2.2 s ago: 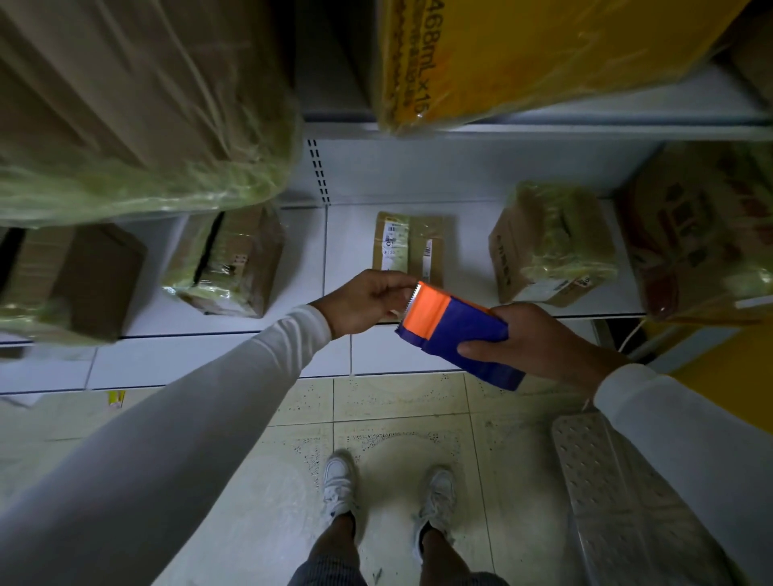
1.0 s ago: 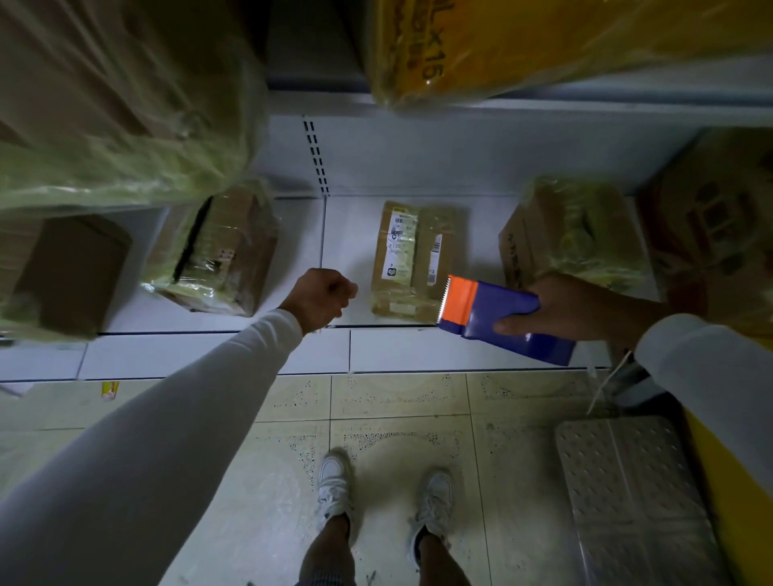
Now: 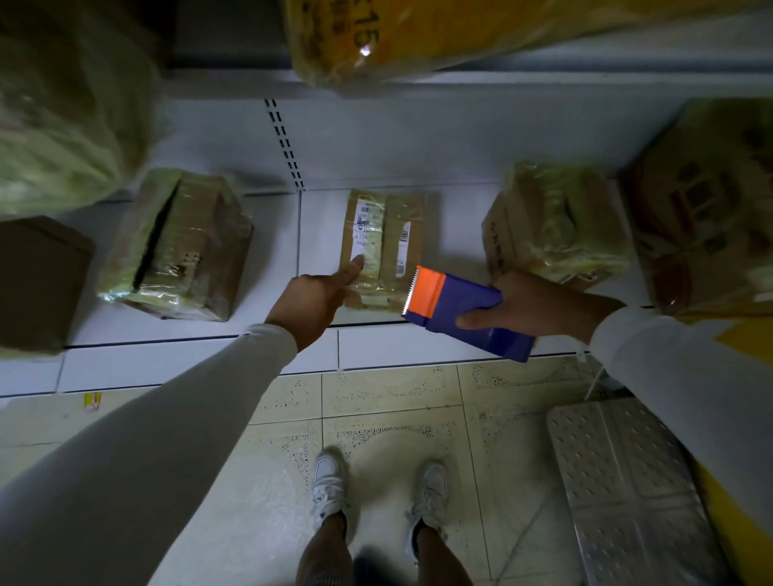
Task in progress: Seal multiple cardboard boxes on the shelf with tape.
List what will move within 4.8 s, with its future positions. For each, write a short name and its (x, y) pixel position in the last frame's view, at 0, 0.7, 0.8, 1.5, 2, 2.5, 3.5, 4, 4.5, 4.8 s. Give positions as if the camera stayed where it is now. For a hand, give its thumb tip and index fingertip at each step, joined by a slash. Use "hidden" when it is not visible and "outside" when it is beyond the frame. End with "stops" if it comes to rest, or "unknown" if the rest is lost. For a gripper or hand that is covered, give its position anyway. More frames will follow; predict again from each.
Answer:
blue and orange tape dispenser: (465, 312) (482, 326) (497, 329) (490, 334) (504, 341) (517, 330) (283, 329) (258, 338) (245, 355) (205, 370)
small cardboard box with white labels: (383, 249) (374, 250) (375, 250) (372, 247) (384, 250) (419, 241) stops
left hand: (344, 288)/(361, 250) (377, 290)/(398, 247) (379, 291)/(398, 248) (413, 293)/(398, 245) (418, 288)/(395, 230) (416, 278)/(406, 224) (131, 343)/(105, 287) (153, 316)/(122, 266) (164, 314)/(120, 264) (177, 313)/(136, 250)
right hand: (456, 321)/(486, 324) (475, 336)/(496, 335) (490, 337)/(515, 336) (480, 337)/(516, 353) (494, 344)/(527, 362) (510, 336)/(536, 351) (256, 344)/(311, 346) (236, 351)/(294, 357) (228, 365)/(279, 379) (193, 379)/(235, 407)

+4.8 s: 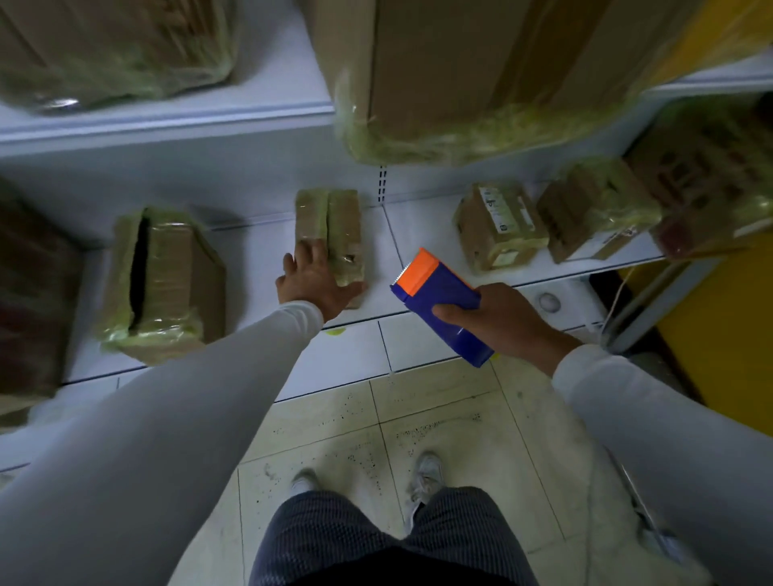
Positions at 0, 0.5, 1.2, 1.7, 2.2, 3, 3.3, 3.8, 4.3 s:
blue and orange tape dispenser: (441, 303) (382, 313) (401, 305) (389, 291) (351, 318) (356, 319) (354, 310) (391, 292) (390, 253)
narrow cardboard box with yellowish tape: (330, 244) (321, 258) (332, 267) (321, 265) (313, 256) stops
left hand: (363, 287)/(318, 246) (281, 283)/(288, 255) (304, 277)/(298, 236) (309, 271)/(311, 240) (297, 303)/(313, 291) (307, 308)/(320, 311) (291, 292)/(296, 300) (256, 291)/(259, 300) (239, 248)/(231, 259)
right hand: (436, 309)/(466, 326) (371, 314)/(399, 337) (397, 311)/(428, 323) (383, 300)/(416, 307) (349, 333)/(357, 314) (359, 335)/(368, 313) (362, 322)/(371, 306) (389, 305)/(409, 299) (384, 260)/(415, 263)

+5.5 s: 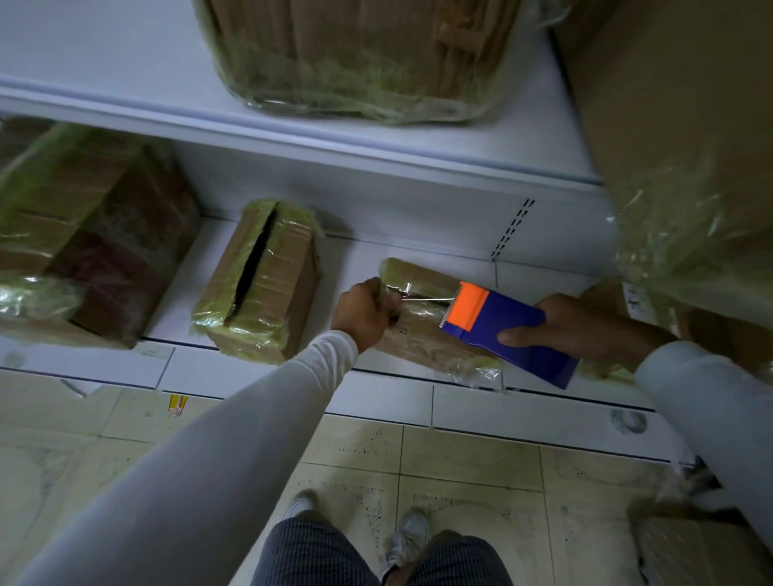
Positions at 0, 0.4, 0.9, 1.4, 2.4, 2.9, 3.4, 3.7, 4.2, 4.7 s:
blue and orange tape dispenser: (505, 331) (469, 344) (466, 338) (503, 351) (532, 416) (549, 444) (517, 443) (474, 424) (453, 422) (457, 421)
narrow cardboard box with yellowish tape: (435, 321) (400, 321) (398, 318) (399, 317) (408, 327) (437, 308) stops
left hand: (393, 294)/(389, 299) (358, 297)/(355, 287) (399, 310)/(402, 281) (405, 311)/(402, 277) (452, 355)/(456, 310) (432, 366)/(446, 328) (423, 358)/(438, 314) (414, 369)/(430, 344) (390, 386)/(415, 378) (397, 395)/(420, 394)
right hand: (491, 341)/(522, 351) (454, 344)/(476, 357) (452, 337)/(476, 354) (497, 353)/(518, 371) (518, 413)/(557, 432) (538, 451)/(568, 480) (510, 467)/(521, 453) (476, 454)/(484, 416) (456, 449)/(461, 412) (464, 449)/(470, 413)

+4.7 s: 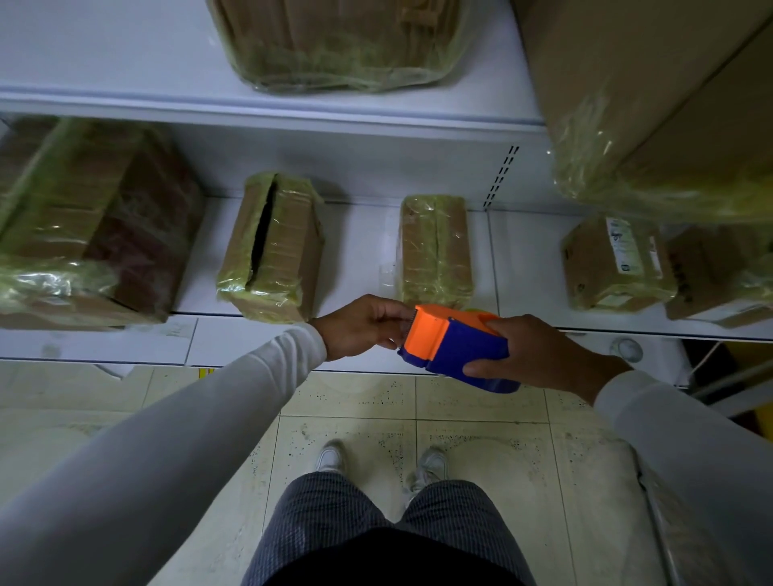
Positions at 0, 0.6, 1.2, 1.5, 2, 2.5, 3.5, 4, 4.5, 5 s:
blue and orange tape dispenser: (457, 347) (454, 345) (459, 342) (456, 341) (489, 345) (464, 336) (451, 340) (447, 337) (442, 326) (489, 328)
left hand: (403, 332)/(423, 329) (419, 308)/(440, 306) (407, 332)/(429, 333) (410, 334)/(425, 335) (387, 309)/(396, 303) (419, 321)/(445, 314) (418, 326)/(436, 321) (418, 317)/(435, 312) (410, 306)/(423, 307) (394, 284)/(414, 282)
right hand: (463, 367)/(467, 340) (459, 372)/(468, 336) (462, 371)/(477, 334) (460, 372)/(473, 334) (492, 371)/(502, 335) (469, 366)/(483, 335) (462, 374)/(482, 346) (461, 374)/(482, 344) (457, 360)/(480, 335) (502, 356)/(534, 341)

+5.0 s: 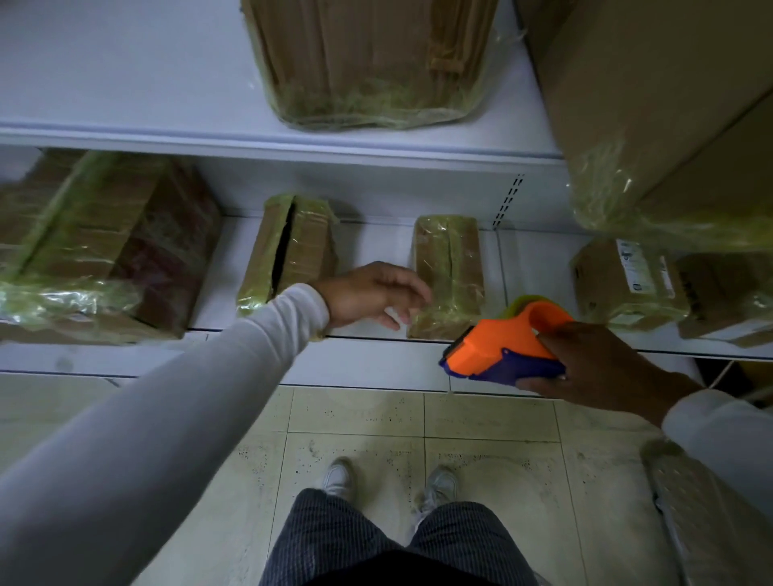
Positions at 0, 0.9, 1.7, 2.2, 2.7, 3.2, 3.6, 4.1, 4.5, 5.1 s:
blue and orange tape dispenser: (504, 348) (464, 348) (480, 332) (467, 338) (469, 342) (503, 334) (521, 328) (510, 322) (504, 316) (503, 313)
left hand: (409, 304)/(429, 302) (440, 319)/(445, 314) (398, 297)/(404, 301) (410, 298)/(398, 297) (400, 301)/(404, 306) (387, 307)/(391, 314) (389, 308)/(396, 312) (411, 304)/(392, 320) (411, 292)/(397, 294) (428, 291)/(419, 282)
right hand: (517, 377)/(549, 361) (482, 384)/(493, 339) (502, 358)/(487, 341) (482, 361)/(472, 345) (490, 362)/(473, 337) (506, 345)/(525, 349) (521, 340)/(538, 339) (503, 328)/(531, 328) (493, 322)/(521, 323) (497, 320)/(522, 321)

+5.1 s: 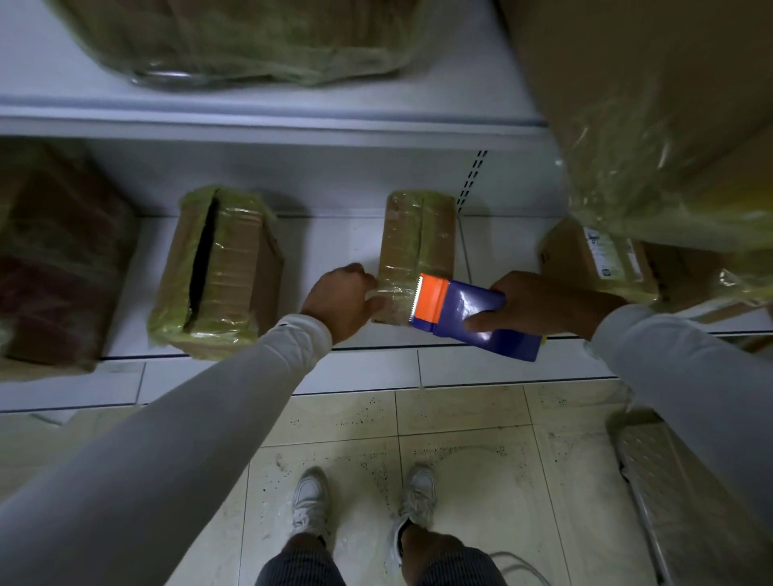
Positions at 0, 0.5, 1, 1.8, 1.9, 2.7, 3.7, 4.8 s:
blue and orange tape dispenser: (472, 315) (465, 310) (448, 326) (496, 353) (478, 347) (466, 362) (508, 343) (393, 320)
narrow cardboard box with yellowish tape: (415, 254) (417, 244) (390, 253) (360, 268) (361, 267) (367, 265) (383, 280) (386, 268)
left hand: (388, 294)/(376, 284) (381, 285)/(386, 242) (368, 291)/(389, 263) (347, 305)/(380, 273) (365, 315)/(381, 274) (396, 319)/(374, 279) (394, 320)/(374, 268) (234, 294)/(210, 281)
right hand: (466, 324)/(493, 323) (455, 317)/(479, 324) (436, 336)/(452, 342) (482, 360)/(505, 362) (468, 354)/(501, 360) (455, 361)/(484, 375) (500, 347)/(541, 372) (365, 330)/(405, 342)

